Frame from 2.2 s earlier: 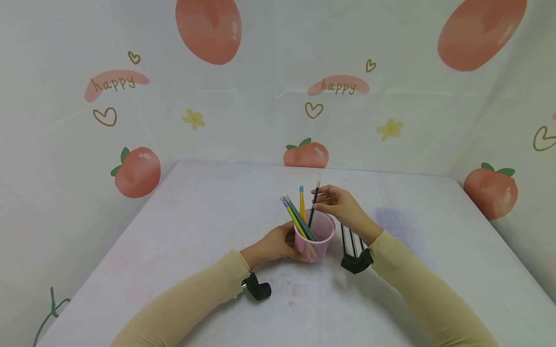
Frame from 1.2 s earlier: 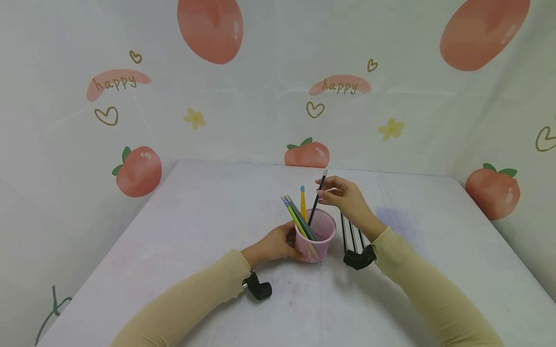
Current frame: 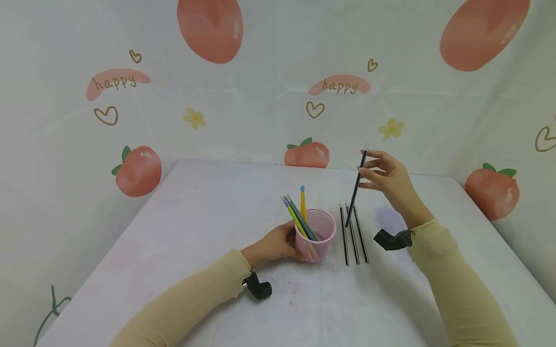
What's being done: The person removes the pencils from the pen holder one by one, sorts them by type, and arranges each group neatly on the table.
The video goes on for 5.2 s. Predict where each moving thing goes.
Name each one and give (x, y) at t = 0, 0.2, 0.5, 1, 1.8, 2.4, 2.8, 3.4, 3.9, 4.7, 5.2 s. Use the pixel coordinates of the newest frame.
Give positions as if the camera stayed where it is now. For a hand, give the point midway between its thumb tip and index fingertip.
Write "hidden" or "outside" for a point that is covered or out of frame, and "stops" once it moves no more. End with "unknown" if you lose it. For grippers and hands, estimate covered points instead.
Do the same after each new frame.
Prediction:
black pencil: hidden hidden (368, 205) (371, 223) (370, 232) stops
right hand: (358, 162) (363, 168) (369, 177) (368, 198) (364, 211) (362, 213) (362, 213) (361, 213) (361, 214) (363, 199) (346, 182)

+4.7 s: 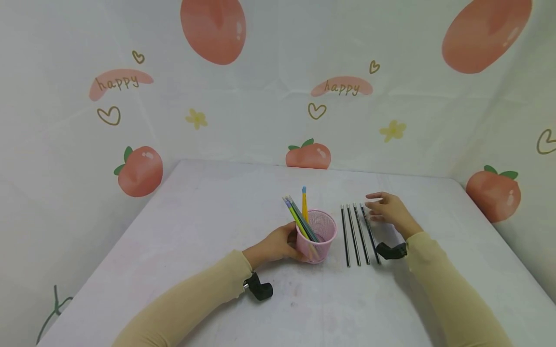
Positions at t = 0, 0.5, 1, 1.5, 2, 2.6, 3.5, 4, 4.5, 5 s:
black pencil: hidden hidden hidden (302, 218) (302, 216) (302, 216) (304, 216) (312, 208) (340, 185) (365, 189)
right hand: (365, 201) (348, 183) (316, 198) (300, 212) (297, 216) (297, 218) (298, 221) (309, 204) (340, 177) (368, 171)

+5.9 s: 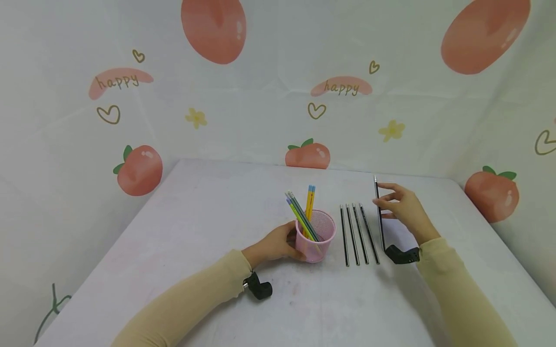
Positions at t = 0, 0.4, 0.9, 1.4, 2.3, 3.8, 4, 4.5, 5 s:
black pencil: (380, 215) (380, 227) (377, 231) stops
right hand: (375, 193) (373, 206) (371, 216) (370, 216) (370, 217) (371, 215) (372, 208) (357, 188) (323, 200)

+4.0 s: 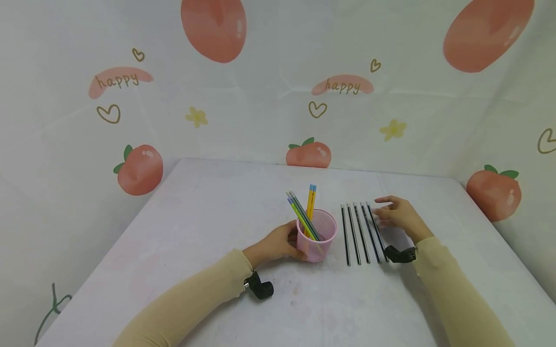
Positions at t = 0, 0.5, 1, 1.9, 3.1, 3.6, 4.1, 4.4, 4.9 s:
teal pencil: (306, 217) (306, 217) (306, 217) (306, 217) (307, 217) (329, 192) (361, 181) (366, 192) (379, 216)
right hand: (373, 207) (358, 187) (324, 199) (304, 213) (305, 218) (327, 188) (362, 167) (366, 174) (374, 195)

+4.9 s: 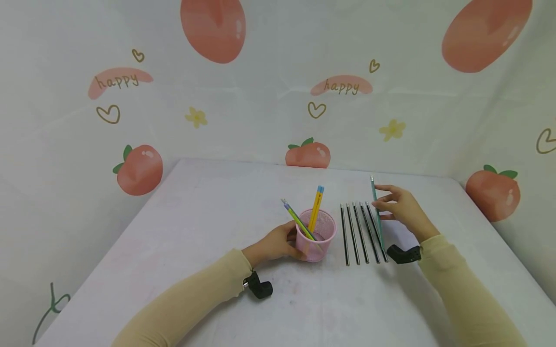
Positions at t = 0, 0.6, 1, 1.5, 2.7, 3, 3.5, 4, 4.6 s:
teal pencil: (378, 216) (387, 227) (387, 231) stops
right hand: (373, 195) (382, 212) (382, 218) (380, 218) (379, 219) (380, 219) (375, 207) (339, 191) (300, 211)

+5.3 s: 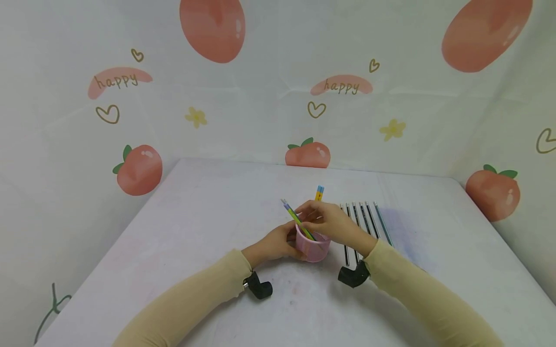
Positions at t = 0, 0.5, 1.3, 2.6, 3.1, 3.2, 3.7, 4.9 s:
teal pencil: (300, 220) (301, 222) (313, 209) (388, 190) (394, 211) (396, 215) (400, 228) (395, 233)
right hand: (297, 222) (298, 228) (309, 207) (387, 177) (392, 191) (392, 196) (396, 215) (392, 222)

